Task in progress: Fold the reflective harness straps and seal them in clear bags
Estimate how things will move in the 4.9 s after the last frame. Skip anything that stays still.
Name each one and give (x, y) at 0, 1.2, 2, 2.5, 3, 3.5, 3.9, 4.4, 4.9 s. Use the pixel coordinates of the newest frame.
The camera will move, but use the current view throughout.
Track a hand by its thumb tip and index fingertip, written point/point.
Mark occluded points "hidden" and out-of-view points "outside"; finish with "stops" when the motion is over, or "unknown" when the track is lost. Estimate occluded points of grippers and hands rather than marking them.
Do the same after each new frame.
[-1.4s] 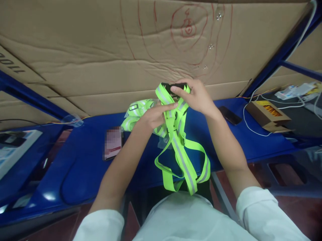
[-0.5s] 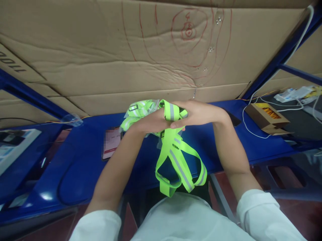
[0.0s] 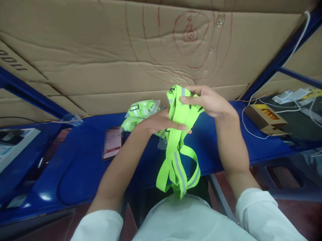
neon green reflective harness: (179, 134) (173, 134) (171, 137) (174, 121) (179, 113) (186, 107) (178, 117) (173, 119) (167, 122)
left hand: (190, 130)/(192, 123) (187, 126)/(186, 113) (184, 121)/(183, 116) (186, 128)/(184, 129) (174, 110)/(178, 108) (179, 112)/(182, 108) (181, 124)/(183, 113) (180, 121)/(177, 121) (180, 115)/(177, 115)
right hand: (177, 99)/(178, 99) (175, 86)/(177, 97) (163, 110)/(166, 100) (174, 96)/(172, 92) (186, 86)/(188, 72) (188, 85)/(188, 70) (174, 102)/(171, 80) (174, 88)/(170, 87) (163, 111)/(158, 92)

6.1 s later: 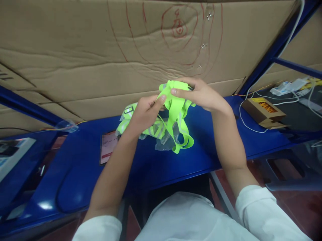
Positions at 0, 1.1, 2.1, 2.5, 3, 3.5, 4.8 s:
neon green reflective harness: (177, 107) (169, 111) (165, 116) (171, 113) (162, 113) (167, 109) (160, 103)
left hand: (169, 96)/(168, 109) (159, 105)/(160, 102) (180, 122)/(179, 109) (182, 122)/(183, 116) (173, 122)/(176, 114) (178, 122)/(177, 120) (166, 123)/(169, 111)
right hand: (169, 92)/(167, 89) (163, 98)/(163, 87) (162, 82)/(160, 92) (164, 87)/(164, 96) (157, 123)/(149, 94) (158, 103)/(157, 80) (155, 84)/(154, 88)

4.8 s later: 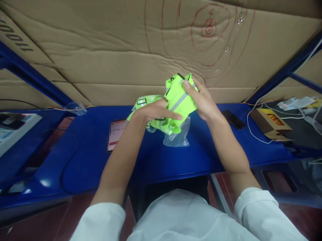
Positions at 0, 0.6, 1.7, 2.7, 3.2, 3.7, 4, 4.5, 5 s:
neon green reflective harness: (180, 99) (177, 98) (188, 107) (185, 96) (181, 96) (183, 84) (189, 83) (180, 81) (184, 79)
left hand: (183, 119)/(184, 108) (184, 118)/(184, 108) (186, 123)/(185, 115) (194, 116)/(188, 111) (187, 111)/(178, 111) unknown
right hand: (184, 79)/(177, 84) (170, 107)/(175, 79) (179, 91)/(180, 90) (179, 91)/(176, 78) (188, 77)/(176, 88) (193, 71)/(176, 80) (203, 74)/(189, 71) (180, 84)/(177, 73) (176, 87)/(180, 67)

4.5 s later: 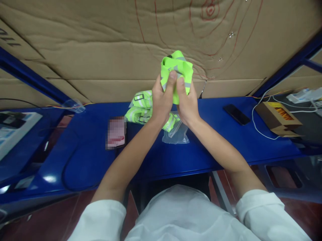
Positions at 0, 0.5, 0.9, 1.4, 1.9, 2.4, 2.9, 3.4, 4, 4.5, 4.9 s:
neon green reflective harness: (177, 72) (181, 70) (208, 62) (217, 65) (200, 80) (201, 82) (203, 80) (191, 87) (193, 101) (194, 97) (192, 99)
clear zip bag: (177, 132) (177, 132) (179, 129) (205, 80) (188, 76) (192, 81) (201, 81) (191, 90) (197, 105) (202, 106) (200, 106)
left hand: (174, 70)/(176, 70) (154, 63)/(179, 59) (182, 117)/(186, 111) (180, 78)/(180, 77) (186, 99)/(184, 99) (190, 104)/(187, 101) (187, 94)/(184, 97) (191, 108)/(179, 59) (188, 111)/(197, 75) (192, 110)/(200, 68) (195, 113)/(199, 65)
right hand: (175, 76)/(173, 64) (170, 79)/(176, 57) (198, 74)/(206, 51) (210, 72)/(214, 55) (200, 83)/(189, 80) (202, 87)/(193, 80) (195, 85)/(197, 74) (186, 93)/(184, 82) (192, 102)/(191, 96) (191, 95)/(183, 87) (188, 98)/(179, 88)

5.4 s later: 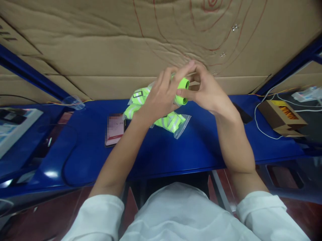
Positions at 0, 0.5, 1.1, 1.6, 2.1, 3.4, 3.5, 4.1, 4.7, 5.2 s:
neon green reflective harness: (181, 92) (173, 97) (163, 102) (168, 103) (173, 105) (174, 109) (175, 108) (175, 105) (178, 107) (179, 108)
clear zip bag: (177, 98) (176, 95) (168, 100) (170, 102) (178, 105) (175, 103) (175, 103) (175, 102) (178, 103) (179, 105)
left hand: (180, 98)/(192, 65) (186, 94)/(190, 53) (178, 108)/(177, 77) (177, 115)/(177, 95) (179, 118)/(186, 83) (172, 103)/(165, 90) unknown
right hand: (174, 90)/(176, 77) (173, 87)/(174, 106) (174, 115)/(173, 115) (178, 106)/(191, 110) (191, 107)/(187, 107) (187, 101)/(183, 97) (190, 98)/(190, 98) (193, 94)/(197, 93) (193, 95)/(197, 94) (190, 96)/(195, 95)

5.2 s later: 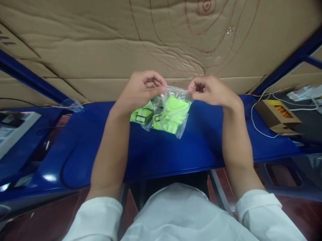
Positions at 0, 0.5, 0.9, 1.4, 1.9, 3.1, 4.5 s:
neon green reflective harness: (177, 108) (178, 109) (181, 111) (182, 114) (181, 119) (181, 121) (180, 122)
clear zip bag: (177, 106) (178, 107) (180, 109) (181, 112) (180, 118) (181, 120) (179, 121)
left hand: (170, 87)/(165, 88) (173, 90)/(169, 90) (175, 93)/(172, 93) (177, 95)/(175, 94) (174, 102)/(173, 101) (175, 102)/(176, 105) (169, 101)/(168, 103)
right hand: (187, 97)/(192, 96) (186, 98)/(187, 96) (185, 98)/(185, 96) (180, 99)/(181, 97) (181, 105)/(182, 103) (179, 106)/(182, 105) (186, 107)/(186, 106)

